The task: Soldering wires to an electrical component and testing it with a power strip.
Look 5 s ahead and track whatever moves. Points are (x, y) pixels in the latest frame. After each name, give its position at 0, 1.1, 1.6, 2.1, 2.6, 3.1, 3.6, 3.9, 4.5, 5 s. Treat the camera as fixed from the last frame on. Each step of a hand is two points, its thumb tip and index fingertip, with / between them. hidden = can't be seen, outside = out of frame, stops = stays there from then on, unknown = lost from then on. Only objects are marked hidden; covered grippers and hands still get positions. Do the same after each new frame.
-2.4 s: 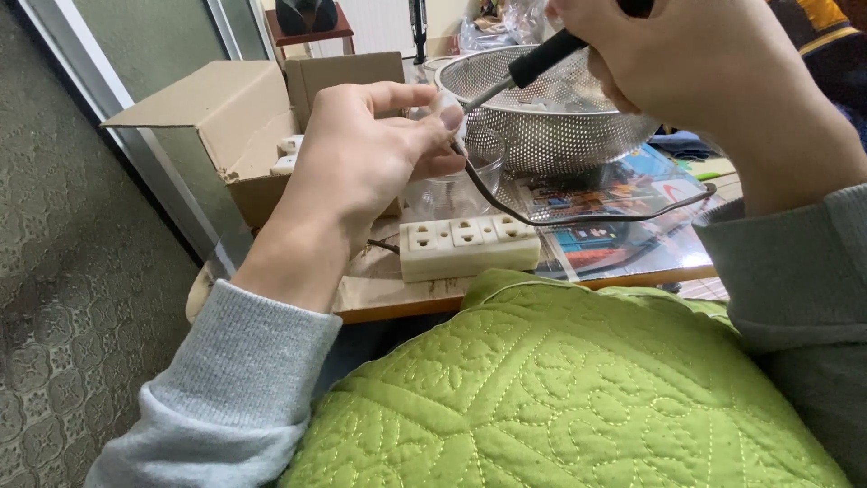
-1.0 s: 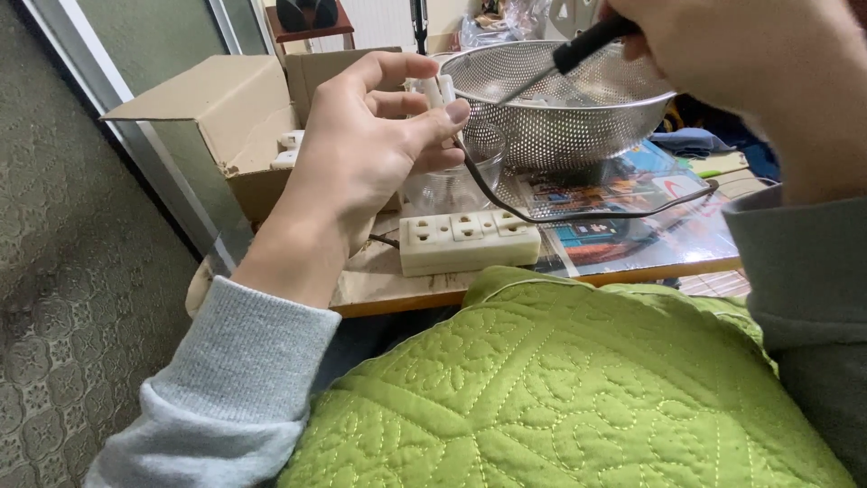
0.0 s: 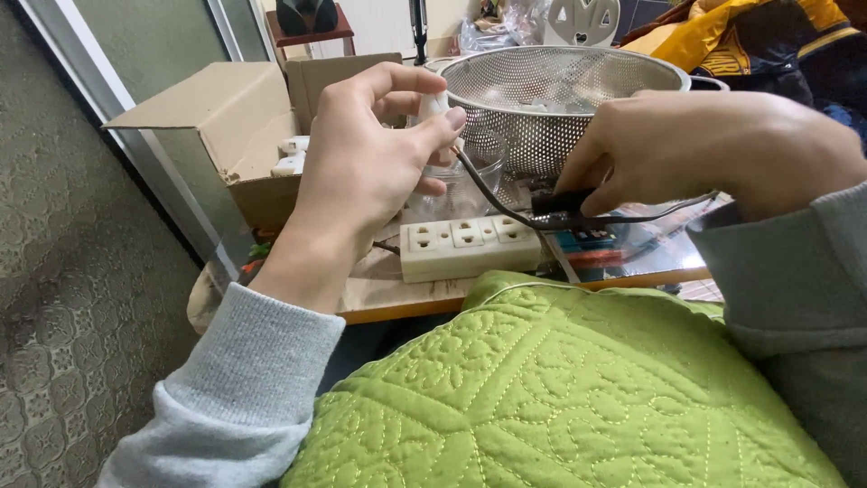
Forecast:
black-handled screwdriver: (555, 203) (555, 204) (555, 204) (555, 204) (555, 204) (555, 204) (555, 204) (552, 207) (560, 187) (629, 58)
dark power cord with metal prongs: (526, 222) (543, 177) (557, 170) (560, 159) (532, 189) (520, 193) (524, 190) (522, 214) stops
white plastic plug casing: (433, 107) (421, 100) (428, 133) (450, 198) (450, 198) (450, 198) (450, 198) hidden hidden hidden
left hand: (457, 116)/(447, 87) (446, 109)/(435, 70) (439, 137)/(449, 95) (445, 124)/(448, 97) (416, 70)/(434, 84) (394, 68)/(426, 63) (393, 61)/(415, 65) (405, 74)/(434, 66) (403, 77)/(430, 78) (404, 79)/(424, 77)
right hand: (597, 213)/(565, 199) (481, 132)/(458, 89) (492, 116)/(471, 91) (491, 67)/(481, 38) (469, 141)/(457, 116) (482, 141)/(467, 122) (581, 170)/(585, 176) (587, 220)/(571, 207) (583, 200)/(598, 180) (660, 75)/(662, 72)

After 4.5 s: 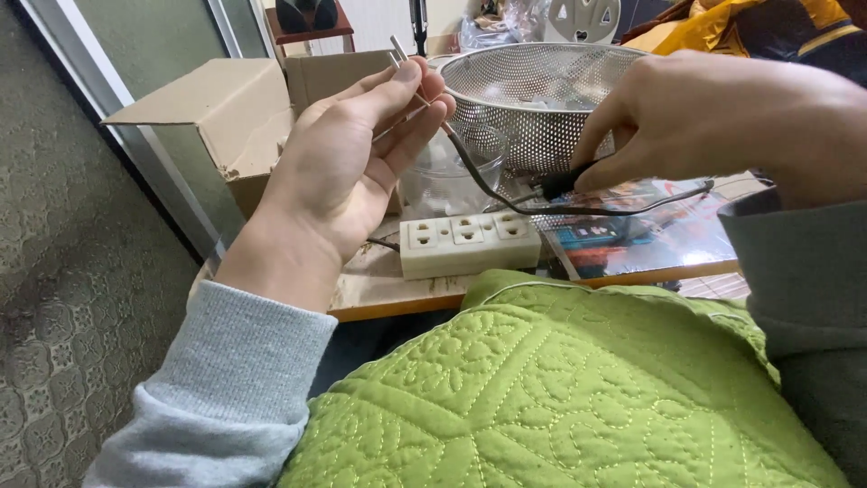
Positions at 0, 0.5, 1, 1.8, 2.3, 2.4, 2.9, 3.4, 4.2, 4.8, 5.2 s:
black-handled screwdriver: (559, 183) (630, 51) (529, 23) (526, 30) (521, 33) (521, 31) (523, 34) (523, 26) (534, 16) (513, 20) (508, 28)
left hand: (401, 71)/(428, 72) (402, 73)/(422, 71) (401, 72)/(420, 74) (411, 74)/(430, 72) (410, 79)/(426, 78) (410, 78)/(424, 76) (410, 75)/(422, 70) (409, 71)/(425, 71) (390, 67)/(410, 74) (393, 61)/(413, 61) (390, 59)/(408, 63)
right hand: (583, 196)/(598, 176) (662, 70)/(663, 67) outside outside outside/(559, 12) outside/(568, 25) outside/(549, 15) outside/(580, 37) outside/(585, 6) outside/(563, 11) outside/(551, 33)

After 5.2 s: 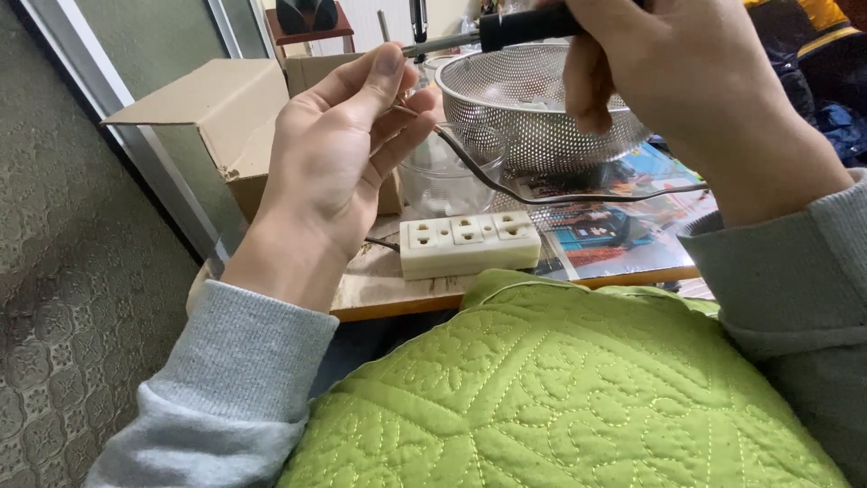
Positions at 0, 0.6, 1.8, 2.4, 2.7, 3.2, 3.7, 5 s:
black-handled screwdriver: (504, 30) (513, 26) (501, 35) (523, 36) (518, 34) (510, 32) (501, 29) (467, 76)
dark power cord with metal prongs: (524, 201) (531, 204) (529, 193) (533, 210) (534, 225) (534, 197) (518, 155) (525, 142)
left hand: (387, 60)/(406, 64) (391, 58)/(406, 47) (386, 59)/(403, 56) (411, 80)/(421, 80) (434, 96)/(437, 119) (411, 100)/(412, 47) (359, 43)/outside (375, 28)/outside
right hand: outside/(547, 35) outside/(559, 25) outside/(532, 39) outside/(561, 32) outside/(650, 31) outside/(605, 8) (543, 26)/(528, 34) (489, 109)/(461, 53)

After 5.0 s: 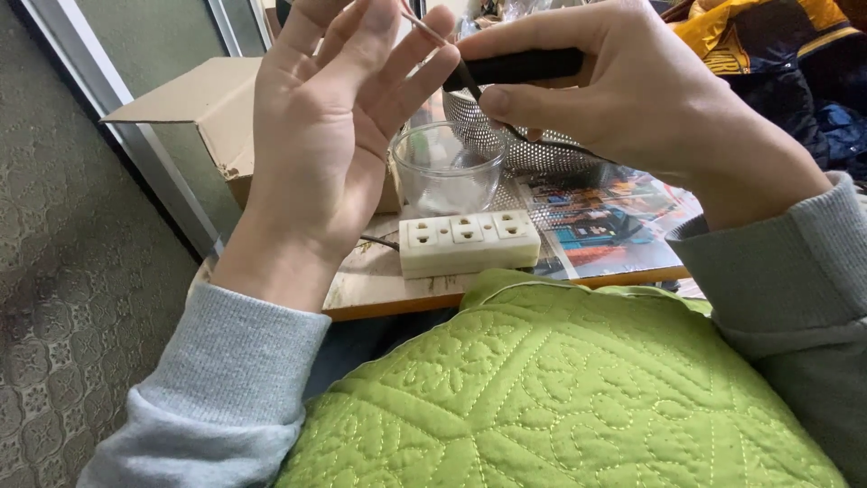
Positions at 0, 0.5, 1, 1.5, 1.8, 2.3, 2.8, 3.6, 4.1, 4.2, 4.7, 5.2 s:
black-handled screwdriver: (471, 73) (471, 80) (535, 4) (525, 14) (523, 20) (517, 26) (520, 35) (519, 30) (514, 24) (513, 27) (527, 10) (512, 16)
dark power cord with metal prongs: (530, 141) (536, 149) (516, 167) (512, 189) (511, 192) (513, 193) (514, 196) (520, 195) (517, 196) (516, 193) (513, 182) (520, 196)
left hand: (379, 24)/outside (377, 27)/outside (371, 39)/outside (391, 56)/(392, 16) (399, 58)/(401, 18) (401, 62)/(401, 21) (402, 64)/(403, 24) (403, 65)/(404, 28) (400, 66)/(402, 31) (397, 64)/(398, 32) (367, 52)/(367, 19) (387, 59)/(394, 24)
right hand: (493, 107)/(466, 50) (488, 115)/(461, 53) outside/(569, 19) outside/(574, 31) outside/(563, 30) (554, 9)/(561, 42) outside/(587, 24) outside/(545, 20) (557, 13)/(553, 32) outside/(556, 38) outside/(567, 7) outside/(553, 19)

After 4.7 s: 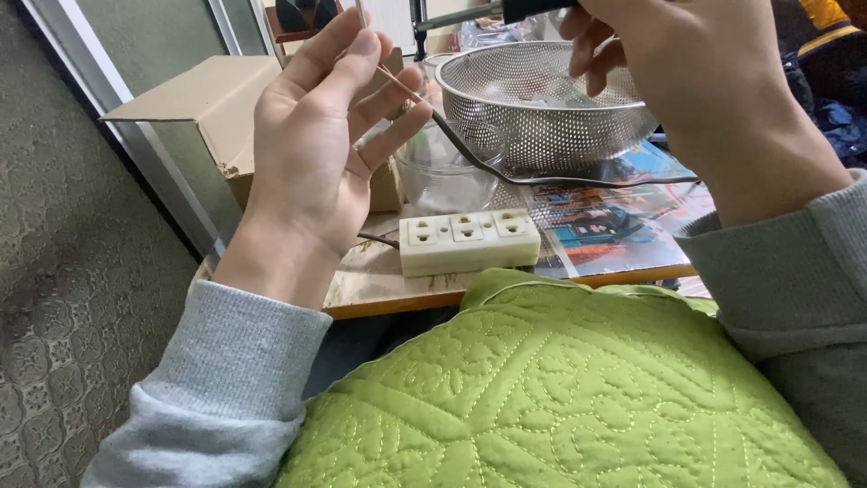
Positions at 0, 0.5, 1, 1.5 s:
black-handled screwdriver: (526, 5) (510, 12) (517, 9) (508, 17)
left hand: (363, 50)/(364, 16) (384, 56)/(391, 21) (390, 52)/(394, 22) (387, 52)/(380, 5)
right hand: outside/(565, 2) outside/(551, 15) outside/(556, 12) outside/(559, 36)

